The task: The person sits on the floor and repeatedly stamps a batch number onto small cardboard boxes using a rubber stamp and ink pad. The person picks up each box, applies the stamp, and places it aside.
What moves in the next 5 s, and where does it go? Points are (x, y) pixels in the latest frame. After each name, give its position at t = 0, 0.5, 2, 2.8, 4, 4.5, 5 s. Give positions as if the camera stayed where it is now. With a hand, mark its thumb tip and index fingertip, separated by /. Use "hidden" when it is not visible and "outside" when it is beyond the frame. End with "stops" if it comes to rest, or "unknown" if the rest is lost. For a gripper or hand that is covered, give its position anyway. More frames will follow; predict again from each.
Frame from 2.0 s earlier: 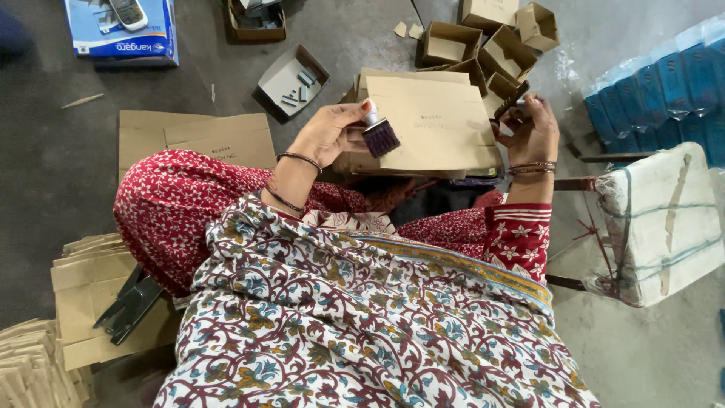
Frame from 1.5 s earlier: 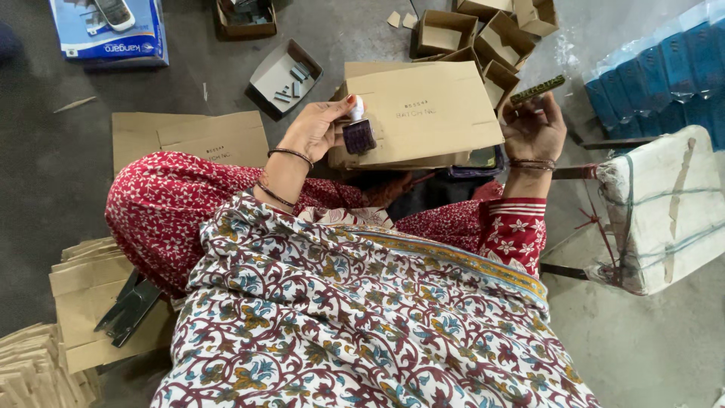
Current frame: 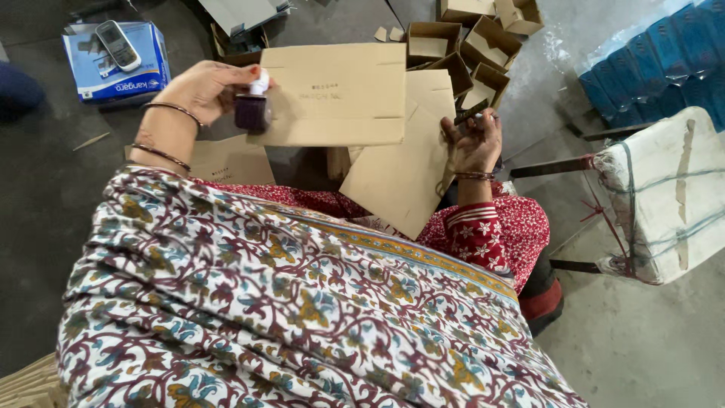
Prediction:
white-handled number stamp: (254, 105) (130, 112) (338, 186) (345, 135) (473, 150) (472, 152) (480, 153)
red-handled rubber stamp: (473, 113) (485, 111) (492, 107) (522, 125) (469, 148) (535, 137) (541, 142)
flat cardboard box blank: (328, 94) (181, 72) (210, 161) stops
flat cardboard box blank: (397, 172) (408, 168) (402, 146) (394, 120) stops
left hand: (257, 69)/(265, 75) (111, 65)/(125, 72) (344, 164)/(346, 161) (353, 114)/(350, 103) (479, 156)/(485, 135) (482, 150)/(488, 147) (497, 146)/(498, 146)
right hand: (489, 111)/(488, 109) (504, 109)/(489, 107) (494, 104)/(493, 100) (538, 112)/(533, 112) (458, 142)/(461, 134) (545, 116)/(552, 118) (549, 118)/(555, 120)

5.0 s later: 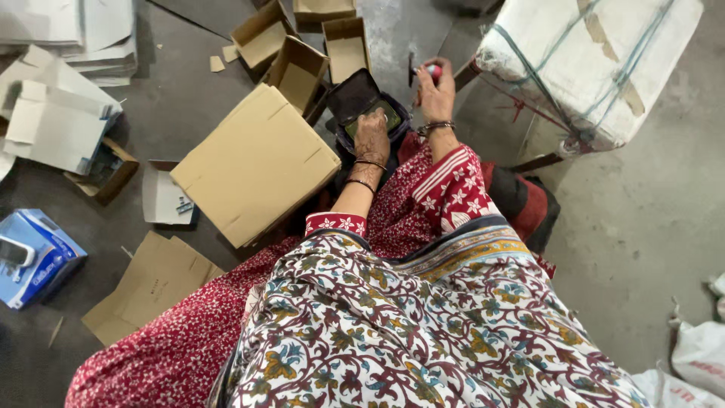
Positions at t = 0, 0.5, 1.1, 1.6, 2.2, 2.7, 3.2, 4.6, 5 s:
white-handled number stamp: (377, 117) (286, 110) (193, 164) (207, 146) (266, 141) (219, 172) (264, 191) (176, 187) (241, 138)
red-handled rubber stamp: (424, 71) (432, 70) (278, 167) (275, 163) (350, 100) (327, 94) (329, 84) (286, 158) (303, 110)
flat cardboard box blank: (256, 165) (256, 165) (256, 165) (256, 165) (256, 165) (256, 165) (264, 162) (114, 307) (114, 307)
left hand: (389, 100)/(391, 98) (295, 109)/(278, 87) (201, 166)/(171, 153) (215, 148)/(186, 130) (270, 150)/(262, 133) (193, 173)/(183, 167) (244, 186)/(237, 180) (182, 183)/(158, 181) (250, 136)/(223, 119)
right hand: (413, 44)/(422, 39) (433, 48)/(432, 53) (276, 161)/(274, 153) (276, 156)/(273, 147) (343, 97)/(351, 89) (319, 86)/(321, 82) (323, 78)/(322, 75) (288, 154)/(284, 145) (301, 110)/(304, 96)

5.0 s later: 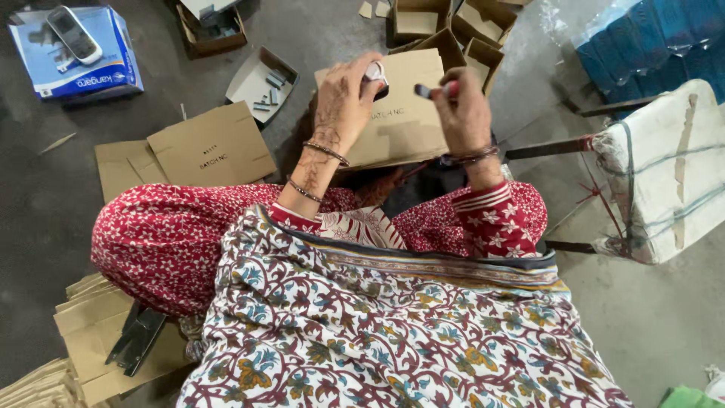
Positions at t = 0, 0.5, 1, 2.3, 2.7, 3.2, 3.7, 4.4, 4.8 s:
white-handled number stamp: (375, 79) (395, 90) (334, 118) (271, 121) (185, 119) (326, 95) (393, 89) (344, 82) (355, 146)
red-handled rubber stamp: (436, 91) (485, 103) (455, 95) (411, 39) (365, 85) (387, 119) (480, 96) (478, 93) (461, 90)
flat cardboard box blank: (383, 110) (383, 110) (383, 110) (315, 70) (221, 131) (231, 140) stops
left hand: (381, 83)/(376, 54) (392, 97)/(397, 82) (325, 102)/(316, 91) (259, 105)/(249, 98) (166, 103)/(153, 99) (332, 92)/(317, 81) (400, 94)/(394, 70) (333, 64)/(327, 55) (351, 130)/(343, 125)
right hand: (435, 89)/(445, 80) (480, 99)/(492, 95) (450, 87)/(457, 82) (412, 33)/(417, 26) (362, 86)/(368, 73) (390, 119)/(393, 109) (480, 92)/(493, 84) (473, 86)/(480, 82) (457, 85)/(462, 81)

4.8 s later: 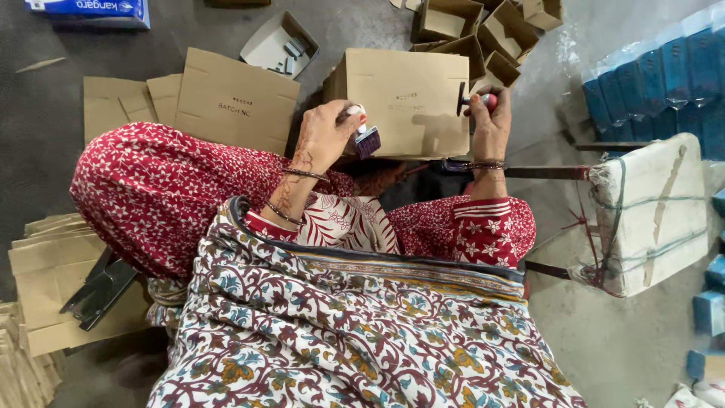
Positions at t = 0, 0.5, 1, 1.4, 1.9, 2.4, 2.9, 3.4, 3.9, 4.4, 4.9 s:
white-handled number stamp: (364, 134) (340, 117) (193, 85) (343, 84) (370, 77) (411, 97) (390, 62) (363, 134) (364, 134) (290, 91) (208, 74)
red-handled rubber stamp: (476, 100) (496, 75) (353, 58) (407, 114) (396, 116) (494, 124) (494, 107) (472, 100) (503, 98) (446, 46) (368, 66)
flat cardboard box blank: (407, 103) (392, 78) (227, 98) (220, 113) (220, 113) (220, 113) (220, 113) (220, 113) (220, 113) (220, 113) hidden
flat cardboard box blank: hidden (407, 103) (407, 103) (407, 103) (407, 103) (407, 103) (407, 103) (407, 103) (413, 103) (349, 60) (226, 110)
left hand: (363, 117)/(355, 110) (336, 98)/(326, 86) (183, 64)/(159, 57) (351, 82)/(336, 65) (376, 75)/(371, 48) (407, 103)/(416, 83) (393, 55)/(389, 26) (361, 118)/(352, 108) (358, 118)/(352, 109) (274, 66)/(274, 55) (198, 48)/(184, 41)
right hand: (473, 93)/(479, 91) (508, 69)/(507, 69) (352, 56)/(355, 49) (409, 115)/(414, 103) (400, 115)/(405, 106) (492, 118)/(506, 113) (490, 101)/(499, 100) (471, 94)/(478, 91) (504, 94)/(507, 92) (449, 41)/(456, 32) (362, 64)/(367, 54)

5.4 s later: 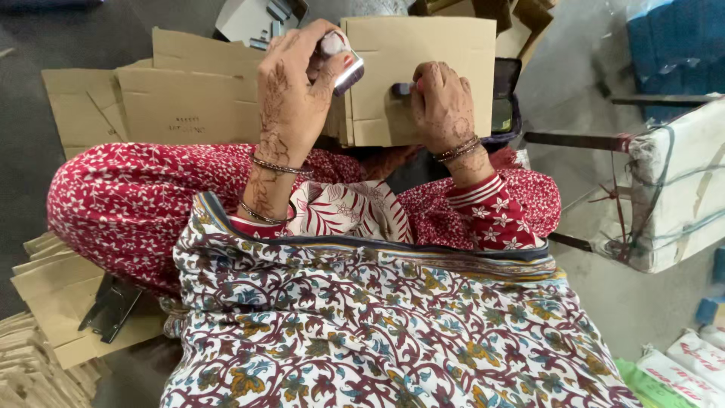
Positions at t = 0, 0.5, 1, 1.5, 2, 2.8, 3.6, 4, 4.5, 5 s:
white-handled number stamp: (342, 61) (400, 36) (424, 56) (367, 86) (369, 105) (157, 66) (345, 48) (402, 39) (422, 57) (366, 83)
red-handled rubber stamp: (408, 88) (447, 65) (533, 77) (496, 64) (505, 55) (315, 25) (405, 86) (475, 57) (521, 78) (495, 63)
flat cardboard box blank: (419, 82) (419, 82) (419, 82) (419, 82) (421, 81) (187, 88) (173, 103) stops
left hand: (345, 54)/(330, 32) (407, 36)/(406, 0) (420, 68)/(430, 38) (356, 63)/(350, 49) (366, 86)/(357, 72) (133, 32)/(115, 29) (348, 42)/(333, 8) (408, 43)/(404, 10) (407, 70)/(425, 49) (352, 56)/(344, 45)
right hand: (413, 89)/(418, 78) (450, 66)/(463, 50) (531, 69)/(546, 67) (493, 57)/(504, 49) (509, 43)/(517, 37) (306, 14)/(312, 2) (410, 84)/(415, 74) (477, 51)/(494, 43) (517, 72)/(532, 69) (493, 59)/(502, 50)

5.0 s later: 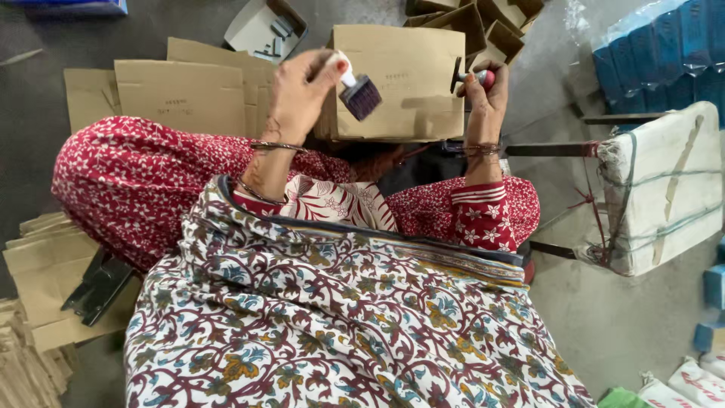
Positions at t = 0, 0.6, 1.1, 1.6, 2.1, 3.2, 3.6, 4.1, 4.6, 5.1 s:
white-handled number stamp: (356, 90) (363, 112) (297, 82) (185, 57) (327, 86) (479, 144) (473, 125) (495, 114) (375, 43) (336, 55)
red-handled rubber stamp: (472, 77) (492, 73) (446, 38) (362, 47) (474, 127) (515, 117) (533, 118) (546, 133) (439, 93) (393, 98)
flat cardboard box blank: (400, 83) (405, 81) (349, 53) (179, 100) stops
left hand: (343, 63)/(336, 56) (350, 90)/(350, 87) (275, 59)/(275, 46) (159, 30)/(147, 23) (326, 75)/(309, 52) (484, 150)/(494, 129) (489, 122)/(496, 108) (512, 104)/(522, 87) (372, 40)/(366, 13) (336, 52)/(325, 33)
right hand: (470, 73)/(478, 66) (492, 70)/(502, 65) (449, 32)/(458, 26) (360, 44)/(367, 32) (472, 118)/(481, 111) (517, 98)/(530, 98) (543, 95)/(551, 97) (562, 108)/(565, 109) (439, 94)/(452, 83) (398, 96)/(404, 87)

